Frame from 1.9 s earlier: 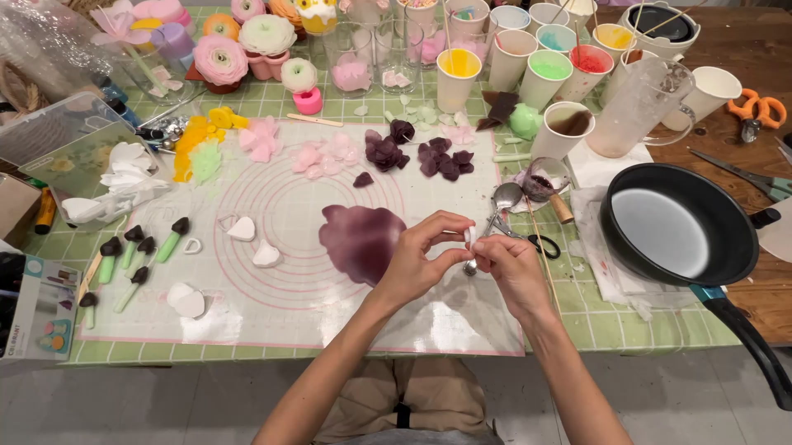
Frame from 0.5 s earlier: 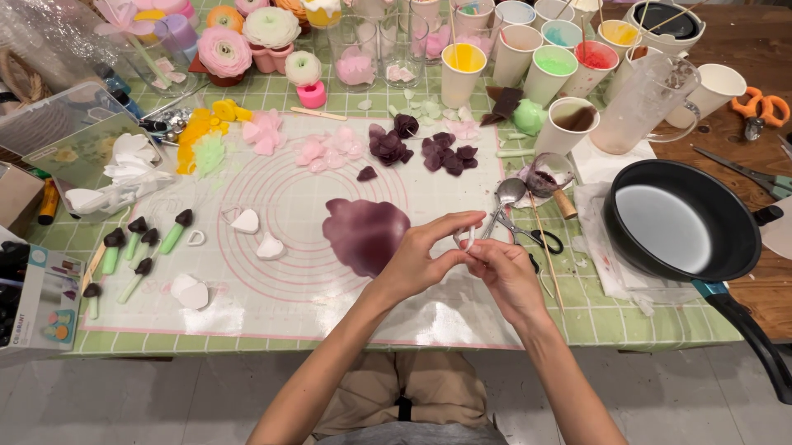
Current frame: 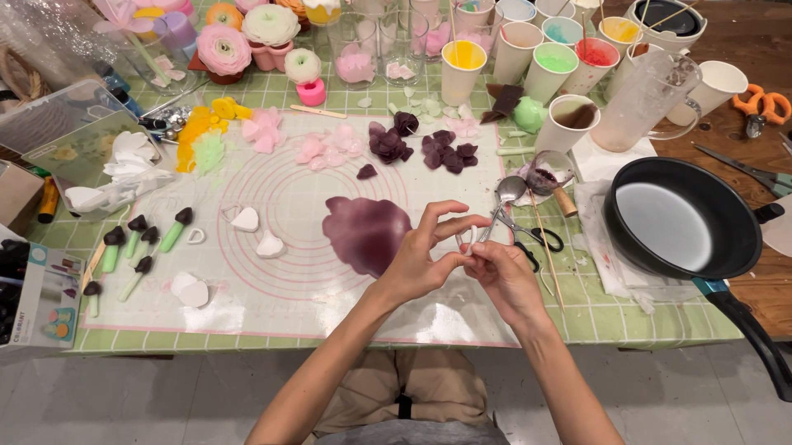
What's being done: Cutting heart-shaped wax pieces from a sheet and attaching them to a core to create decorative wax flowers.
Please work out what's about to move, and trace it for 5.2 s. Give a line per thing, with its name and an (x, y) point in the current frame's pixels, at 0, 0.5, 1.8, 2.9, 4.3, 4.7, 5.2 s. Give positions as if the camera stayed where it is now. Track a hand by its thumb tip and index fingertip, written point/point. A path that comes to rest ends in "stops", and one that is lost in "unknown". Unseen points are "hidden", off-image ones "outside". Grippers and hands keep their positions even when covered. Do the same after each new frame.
white heart-shaped cutter: (468, 239) (468, 242) (516, 236) (520, 255) (509, 259) (518, 256) (520, 256)
left hand: (464, 256)/(462, 211) (459, 257)/(461, 217) (480, 235)/(477, 204) (506, 245)/(512, 241) (499, 249)/(504, 247) (492, 223)/(501, 218) (484, 242)/(484, 245)
right hand: (481, 246)/(471, 252) (482, 244)/(480, 260) (521, 256)/(511, 250) (511, 267)/(509, 263) (522, 256)/(520, 241) (533, 251)/(529, 236) (537, 250)/(532, 240)

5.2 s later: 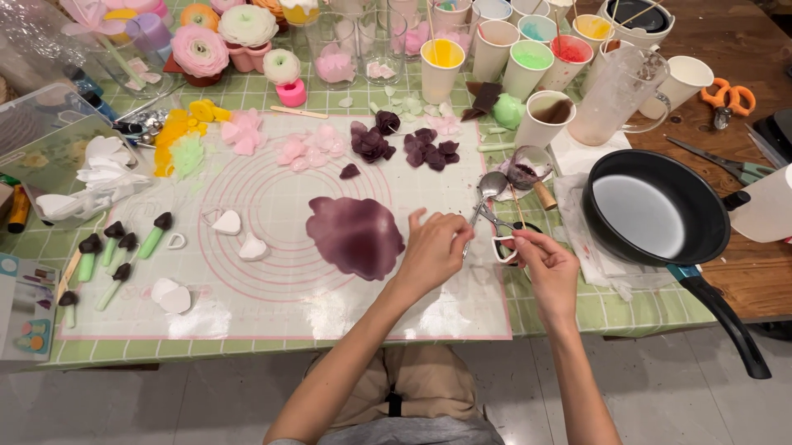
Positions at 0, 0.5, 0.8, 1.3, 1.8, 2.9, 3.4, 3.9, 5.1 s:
white heart-shaped cutter: (504, 248) (370, 237) (292, 231) (323, 213) (327, 213) (330, 213) (330, 212) (331, 215) (332, 221)
left hand: (468, 236)/(468, 239) (407, 243)/(415, 221) (285, 223)/(285, 222) (320, 207)/(314, 211) (321, 209)/(318, 204) (330, 217)/(323, 211) (329, 216)/(325, 212) (331, 219)/(325, 213) (335, 229)/(336, 210)
right hand: (520, 242)/(514, 233) (520, 227)/(509, 233) (502, 231)/(502, 204) (365, 225)/(362, 207) (341, 224)/(341, 200) (339, 226)/(342, 212) (339, 225)/(344, 217) (339, 224)/(347, 219) (397, 222)/(394, 204)

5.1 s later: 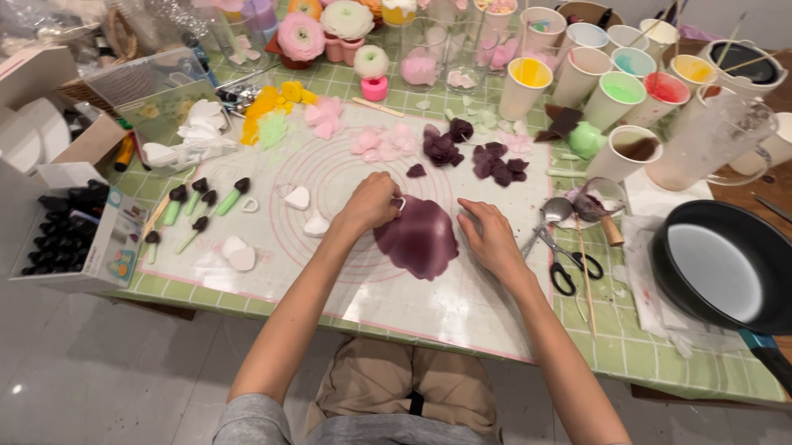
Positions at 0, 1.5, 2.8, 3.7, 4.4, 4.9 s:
black frying pan: (723, 266) (765, 264) outside outside outside outside
left hand: (396, 214)/(400, 197) (639, 285)/(652, 278) (755, 162)/(769, 148) (741, 52)/(748, 48) (740, 48)/(745, 44) (760, 27)/(763, 25)
right hand: (460, 218)/(460, 201) outside outside outside outside (785, 111)/outside

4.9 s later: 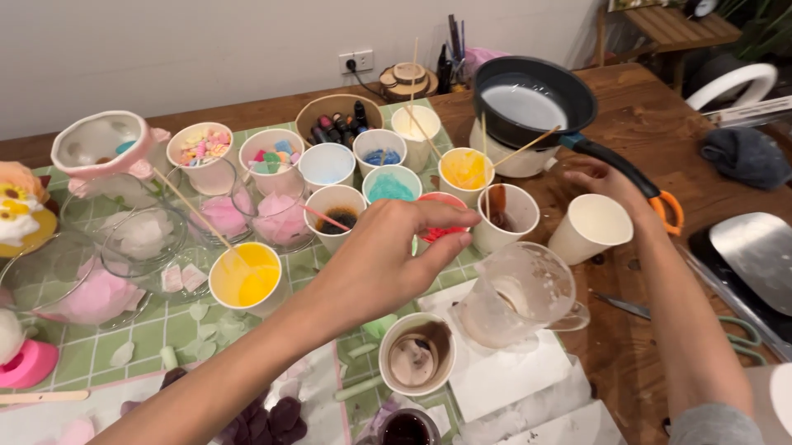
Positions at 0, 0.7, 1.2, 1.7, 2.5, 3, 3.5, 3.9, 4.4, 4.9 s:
left hand: (464, 243)/(472, 222) (360, 272)/(373, 244) (215, 444)/(239, 406) outside outside outside outside outside outside outside
right hand: (566, 178)/(575, 165) (562, 157)/(560, 159) unknown

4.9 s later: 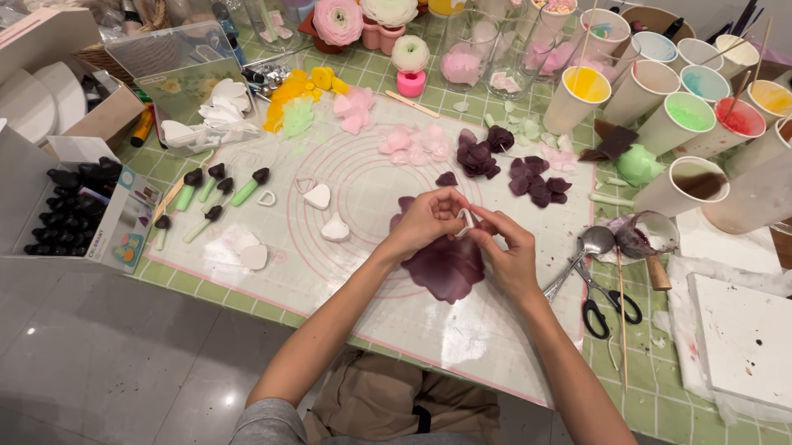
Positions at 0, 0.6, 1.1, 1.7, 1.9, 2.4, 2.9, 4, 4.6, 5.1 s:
white petal mold: (334, 227) (334, 227) (334, 227) (334, 227) (334, 227) (334, 227) (334, 227) (336, 226) (413, 208) (501, 224)
purple heart-shaped wax piece: (462, 221) hidden hidden (391, 202) (345, 188) (313, 198) (303, 204) (319, 228) (383, 208) (511, 217)
left hand: (465, 225)/(467, 211) (400, 182)/(403, 173) (413, 190)/(417, 187) (381, 193)/(383, 187) (339, 186)/(337, 178) (305, 200)/(304, 194) (298, 203)/(297, 201) (311, 227)/(313, 226) (370, 207)/(372, 204) (514, 204)/(516, 201)
right hand: (470, 233)/(472, 206) (483, 224)/(483, 203) (483, 216)/(481, 195) (422, 201)/(415, 185) (388, 222)/(383, 211) (340, 226)/(344, 224) (377, 189)/(371, 180) (326, 209)/(323, 201) (431, 206)/(417, 191) (530, 216)/(509, 206)

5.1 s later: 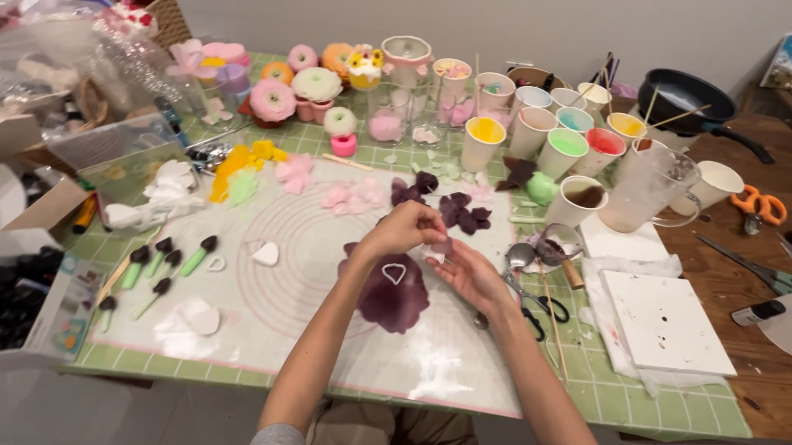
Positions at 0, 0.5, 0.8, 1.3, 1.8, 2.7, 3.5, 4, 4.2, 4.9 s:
white heart-shaped cutter: (394, 273) (394, 273) (394, 273) (394, 273) (394, 273) (394, 273) (394, 273) (407, 260) (394, 248) (337, 238)
white petal mold: (434, 255) (444, 249) (447, 246) (444, 248) (445, 249) (447, 249) (451, 242) (458, 237) (455, 237) (447, 238)
purple heart-shaped wax piece: (439, 246) (447, 238) (445, 240) (442, 243) (443, 244) (445, 246) (451, 241) (458, 237) (456, 236) (446, 237)
left hand: (440, 235)/(441, 232) (448, 233)/(447, 232) (446, 233)/(444, 233) (442, 240)/(438, 237) (445, 240)/(442, 233) (443, 244)/(443, 235) (435, 234)/(431, 228) (407, 278)/(407, 253) (393, 264)/(392, 240) (278, 236)/(277, 229)
right hand: (456, 243)/(439, 238) (462, 237)/(447, 240) (465, 236)/(447, 237) (458, 235)/(440, 235) (459, 235)/(442, 237) (460, 235)/(444, 237) (467, 231)/(445, 231) (473, 228)/(455, 227) (469, 227)/(452, 229) (464, 227)/(442, 230)

